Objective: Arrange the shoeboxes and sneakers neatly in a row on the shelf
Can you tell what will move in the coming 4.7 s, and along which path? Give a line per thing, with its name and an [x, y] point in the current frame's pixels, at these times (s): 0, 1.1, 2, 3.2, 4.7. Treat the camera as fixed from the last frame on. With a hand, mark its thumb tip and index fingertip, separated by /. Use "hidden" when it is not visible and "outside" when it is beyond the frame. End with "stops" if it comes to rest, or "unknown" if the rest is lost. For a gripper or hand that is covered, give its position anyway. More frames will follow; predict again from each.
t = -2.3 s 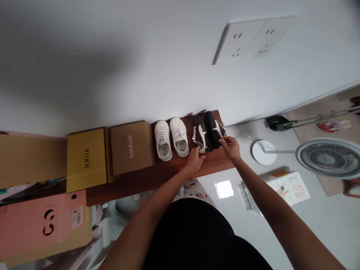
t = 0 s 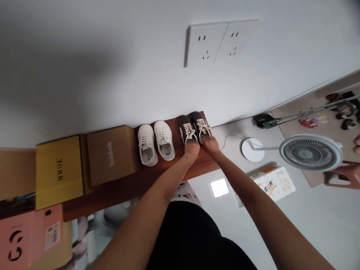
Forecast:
yellow MMOK shoebox: [60, 170] [62, 173] [71, 173] stops
brown balabala shoebox: [111, 154] hidden [119, 153] stops
white sneaker: [147, 145] [147, 145] [147, 145] [155, 143] [150, 145]
white sneaker: [164, 140] [164, 140] [164, 140] [170, 144] [171, 147]
left hand: [196, 147]/[196, 146] [51, 200]/[56, 198] [95, 208]/[101, 197] [149, 151]/[153, 151] [191, 153]/[188, 144]

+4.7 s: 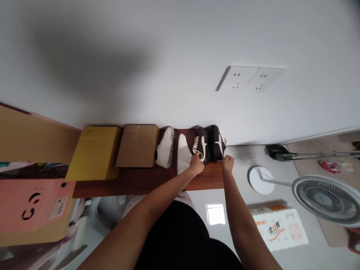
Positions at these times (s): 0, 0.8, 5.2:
left hand: [201, 164]/[200, 155] [112, 202]/[119, 193] [88, 160]/[102, 162]
right hand: [227, 158]/[226, 157] [151, 169]/[156, 163] [89, 178]/[106, 163]

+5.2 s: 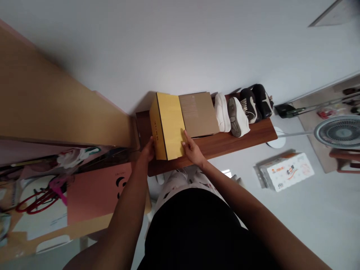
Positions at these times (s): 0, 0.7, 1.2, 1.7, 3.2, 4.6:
yellow MMOK shoebox: [168, 126] [156, 127] stops
left hand: [154, 137]/[161, 138] [146, 143]/[142, 136] [146, 142]/[136, 134] [149, 139]/[141, 133] unknown
right hand: [182, 143]/[183, 131] [173, 145]/[177, 131] [172, 143]/[170, 135] unknown

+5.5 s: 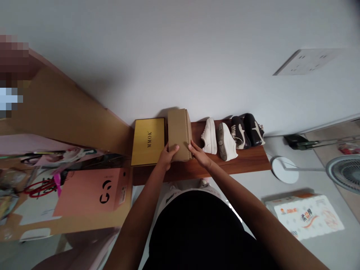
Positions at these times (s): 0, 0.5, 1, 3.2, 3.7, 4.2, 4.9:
brown balabala shoebox: [179, 134] [184, 136] [194, 136] [183, 136] stops
white sneaker: [227, 142] [227, 142] [227, 142] [227, 142] [224, 139] [223, 141] [224, 135]
left hand: [179, 146]/[176, 141] [184, 146]/[179, 141] [182, 145]/[184, 147] [190, 140]/[183, 133] unknown
right hand: [188, 146]/[188, 141] [188, 147]/[189, 140] [209, 147]/[209, 138] [201, 144]/[205, 136] [225, 144]/[228, 137] [226, 158]/[227, 155] [224, 154]/[224, 150]

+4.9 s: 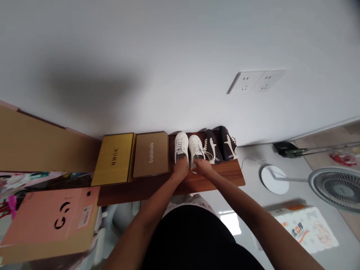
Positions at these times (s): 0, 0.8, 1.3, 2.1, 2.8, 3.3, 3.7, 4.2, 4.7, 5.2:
left hand: [187, 166]/[187, 163] [185, 163]/[185, 159] [183, 161]/[184, 160] [214, 165]/[210, 161] [217, 160]/[218, 159] unknown
right hand: [194, 171]/[195, 167] [192, 166]/[192, 163] [191, 166]/[191, 162] [228, 161]/[231, 156] [228, 162]/[228, 158] [226, 159]/[223, 158] [225, 157]/[223, 156] [222, 157]/[223, 153] [197, 165]/[197, 165] [197, 164]/[196, 163]

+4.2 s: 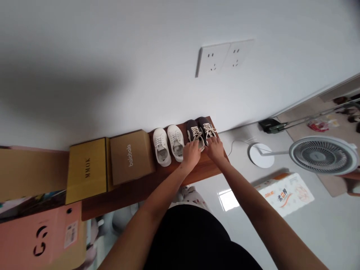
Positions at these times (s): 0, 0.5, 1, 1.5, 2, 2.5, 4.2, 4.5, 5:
yellow MMOK shoebox: [88, 170] [88, 170] [88, 170] [88, 170] [75, 177] [92, 170] stops
white sneaker: [177, 143] [178, 142] [180, 140] [180, 144] [180, 144] [180, 144] [184, 150] stops
left hand: [198, 150]/[197, 145] [172, 161]/[172, 160] [176, 161]/[178, 158] unknown
right hand: [205, 147]/[206, 142] [182, 159]/[182, 159] [181, 158]/[182, 157] [150, 168]/[152, 170] [134, 178]/[147, 173] [138, 185]/[137, 183] [191, 161]/[193, 166] [206, 147]/[205, 145] unknown

